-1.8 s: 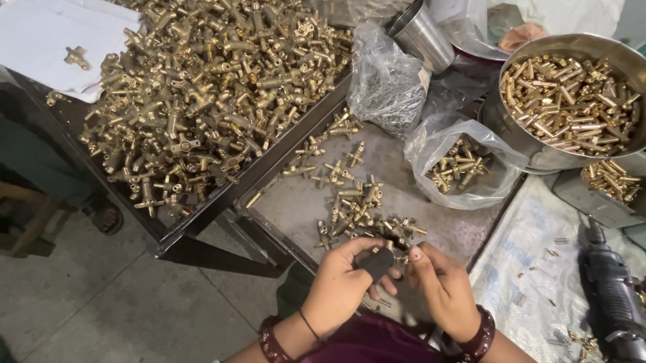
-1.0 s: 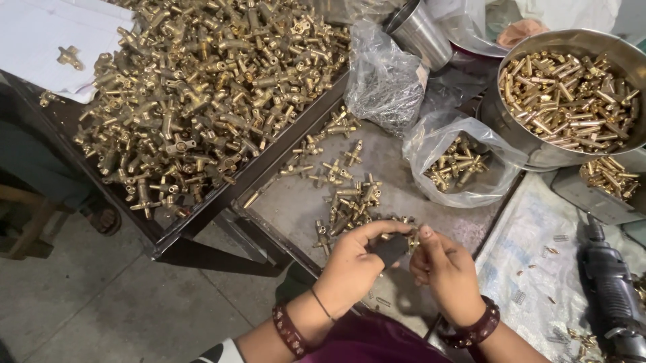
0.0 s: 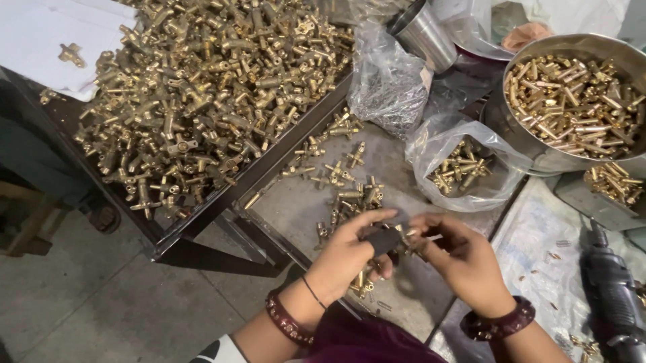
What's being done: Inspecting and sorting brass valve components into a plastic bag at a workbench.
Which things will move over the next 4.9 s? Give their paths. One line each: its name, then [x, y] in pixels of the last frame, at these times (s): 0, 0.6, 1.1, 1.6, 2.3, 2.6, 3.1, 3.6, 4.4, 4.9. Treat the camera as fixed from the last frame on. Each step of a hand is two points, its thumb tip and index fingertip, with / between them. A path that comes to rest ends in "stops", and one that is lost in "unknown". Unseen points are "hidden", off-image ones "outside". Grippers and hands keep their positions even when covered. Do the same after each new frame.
brass valve: [406, 238] [411, 239] [417, 254] [403, 240] [421, 241] hidden hidden hidden hidden hidden
brass valve: hidden hidden hidden hidden hidden [403, 276] [416, 265] [400, 241] [406, 244] [396, 248]
left hand: [382, 236]/[394, 217] [394, 250]/[406, 222] [401, 247]/[413, 256] [390, 253]/[403, 226] [380, 243]/[389, 236] [386, 238]/[396, 221] [355, 219]/[364, 214] [388, 262]/[400, 233] [388, 247]/[399, 240] [386, 241]/[398, 232]
right hand: [419, 242]/[414, 222] [436, 234]/[426, 252] [437, 238]/[444, 254] [433, 231]/[423, 255] [432, 225]/[416, 220] [431, 218]/[421, 203] [403, 274]/[400, 247] [424, 238]/[419, 234] [424, 245]/[414, 262] [412, 252]/[421, 260]

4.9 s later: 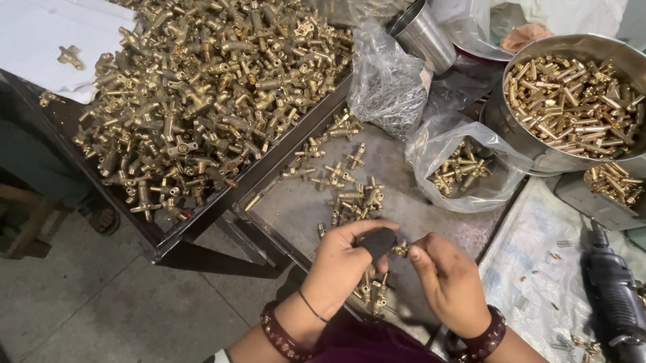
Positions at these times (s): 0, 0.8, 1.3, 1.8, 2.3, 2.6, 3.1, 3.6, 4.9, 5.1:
brass valve: hidden hidden [382, 261] [391, 236] [394, 243] [393, 242] [399, 243] [393, 238] hidden hidden
handful of brass valves: hidden [323, 216] [341, 229] [357, 250] [374, 271] [372, 273] [376, 273] [365, 266] hidden hidden
left hand: [388, 241]/[399, 232] [305, 183]/[326, 171] [324, 193]/[346, 201] [387, 252]/[392, 222] [382, 246]/[391, 236] [381, 248]/[391, 231] [379, 243]/[393, 232] [370, 236]/[381, 211] [382, 262]/[391, 228] [376, 262]/[390, 238]
right hand: [414, 251]/[422, 260] [391, 237]/[396, 229] [379, 273]/[374, 244] [418, 230]/[410, 227] [410, 239]/[400, 255] [412, 238]/[403, 263] [414, 242]/[417, 252] [428, 230]/[410, 258] [417, 230]/[407, 243] [415, 233]/[412, 259]

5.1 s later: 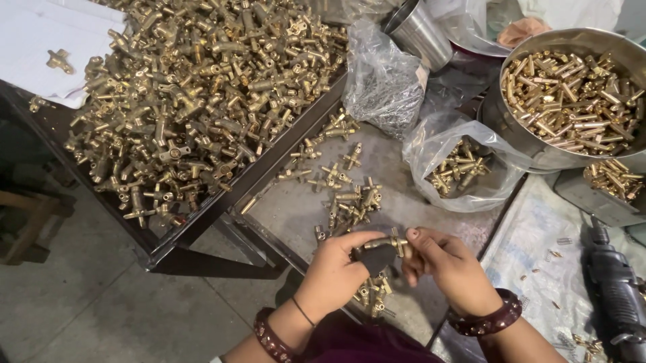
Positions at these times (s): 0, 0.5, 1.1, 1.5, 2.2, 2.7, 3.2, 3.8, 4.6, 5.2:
clear plastic bag of brass valves: [462, 165] [462, 165] [462, 165] [462, 165] [462, 165] [464, 169] [525, 119] [471, 141] stops
brass valve: [389, 242] [389, 239] [410, 237] hidden hidden hidden hidden hidden hidden hidden
handful of brass valves: hidden [372, 270] [371, 268] [393, 262] [475, 167] hidden hidden hidden hidden hidden
small pile of loose brass valves: [352, 206] [352, 206] [352, 206] [352, 206] [352, 206] [352, 206] [352, 206] [352, 206] [344, 195] [359, 239]
left hand: [374, 262]/[388, 237] [375, 244]/[388, 229] [359, 218]/[388, 231] [365, 214]/[413, 228] [385, 235]/[410, 244] [429, 185]/[415, 190] outside/[528, 17] [331, 126]/[335, 119] [335, 183]/[321, 139] [295, 214]/[300, 186]
right hand: [413, 233]/[410, 259] [412, 246]/[401, 254] [417, 249]/[405, 224] [442, 232]/[389, 242] [500, 153]/[494, 137] [497, 186]/[495, 201] outside [414, 223]/[409, 205] [342, 158]/[339, 129] [429, 226]/[414, 214]

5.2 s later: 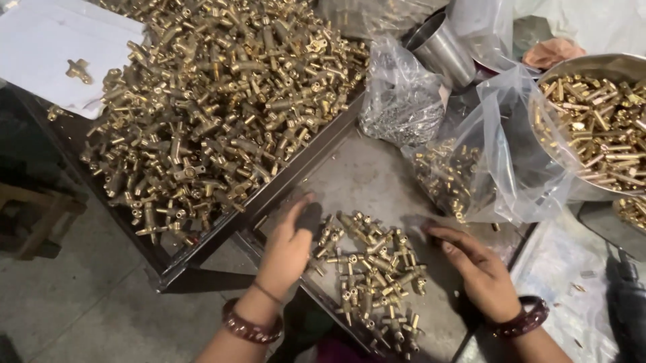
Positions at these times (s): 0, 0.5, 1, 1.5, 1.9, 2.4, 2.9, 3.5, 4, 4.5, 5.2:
small pile of loose brass valves: [371, 267] [373, 275] [365, 244] stops
brass valve: hidden hidden [412, 276] [428, 307] [440, 321] [422, 311] [362, 292] hidden hidden hidden hidden
brass valve: hidden hidden hidden hidden hidden hidden [426, 282] [420, 292] [413, 307] [434, 286] [352, 255]
left hand: [305, 231]/[311, 201] [324, 236]/[334, 216] [359, 290]/[376, 261] [408, 304]/[417, 289] [423, 318]/[428, 328] [393, 337]/[424, 299] [372, 252]/[387, 255] [396, 296]/[413, 288] [385, 335]/[409, 288] [407, 292]/[425, 273] [344, 212]/[375, 222]
right hand: [443, 249]/[427, 235] [404, 251]/[402, 228] [433, 268]/[423, 253] [442, 320]/[436, 323] [461, 319]/[450, 331] [453, 306]/[444, 336] [423, 273]/[430, 273] [432, 298]/[425, 283] [440, 298]/[432, 326] [449, 288]/[449, 296] [441, 305]/[441, 273]

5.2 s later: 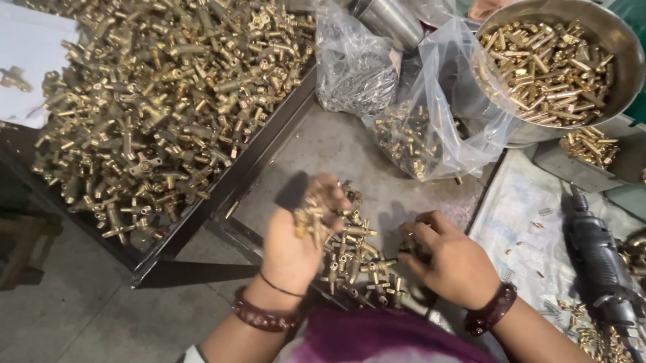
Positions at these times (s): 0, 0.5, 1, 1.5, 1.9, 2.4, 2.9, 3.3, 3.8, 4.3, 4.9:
brass valve: [412, 245] [380, 234] [400, 239] [394, 240] [387, 240] [403, 242] [410, 244] [400, 238] [404, 243] [549, 182] hidden
left hand: [297, 178]/[329, 183] [379, 249]/[388, 223] [381, 250]/[394, 237] [380, 248]/[391, 226] [365, 258]/[386, 222] [374, 262]/[401, 221] [390, 244]/[401, 242] [386, 251]/[398, 221] [368, 270]/[401, 227] [348, 232]/[360, 216] [322, 227]/[349, 235]
right hand: [406, 257]/[403, 227] [404, 250]/[394, 222] [414, 229]/[409, 255] [412, 237]/[414, 250] [412, 229]/[413, 262] [414, 236]/[413, 265] [429, 240]/[425, 242] [422, 235]/[413, 252] [430, 230]/[426, 263] [563, 184]/[544, 191] [428, 226]/[423, 213]

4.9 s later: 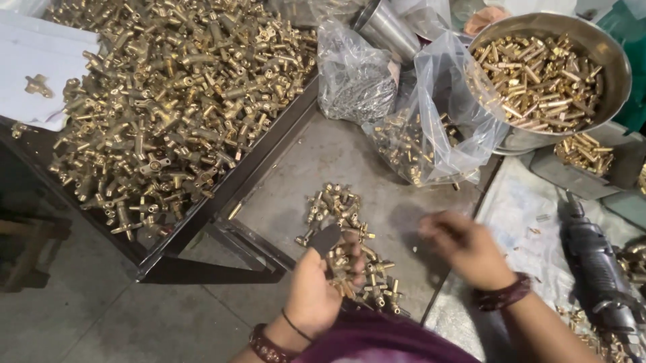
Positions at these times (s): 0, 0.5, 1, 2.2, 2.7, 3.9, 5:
brass valve: hidden [382, 268] [385, 254] [362, 244] hidden hidden hidden
brass valve: hidden hidden hidden [400, 298] [413, 265] [396, 252] [401, 251]
left hand: [327, 232]/[353, 240] [355, 254]/[366, 240] [367, 275]/[385, 247] [340, 231]/[355, 215] [361, 247]/[369, 235] [388, 264]/[399, 238] [368, 275]/[393, 232]
right hand: [431, 233]/[427, 220] [392, 277]/[385, 258] [410, 245]/[402, 253] [405, 276]/[403, 276] [427, 269]/[419, 255] [416, 250]/[420, 266] [426, 244]/[421, 270]

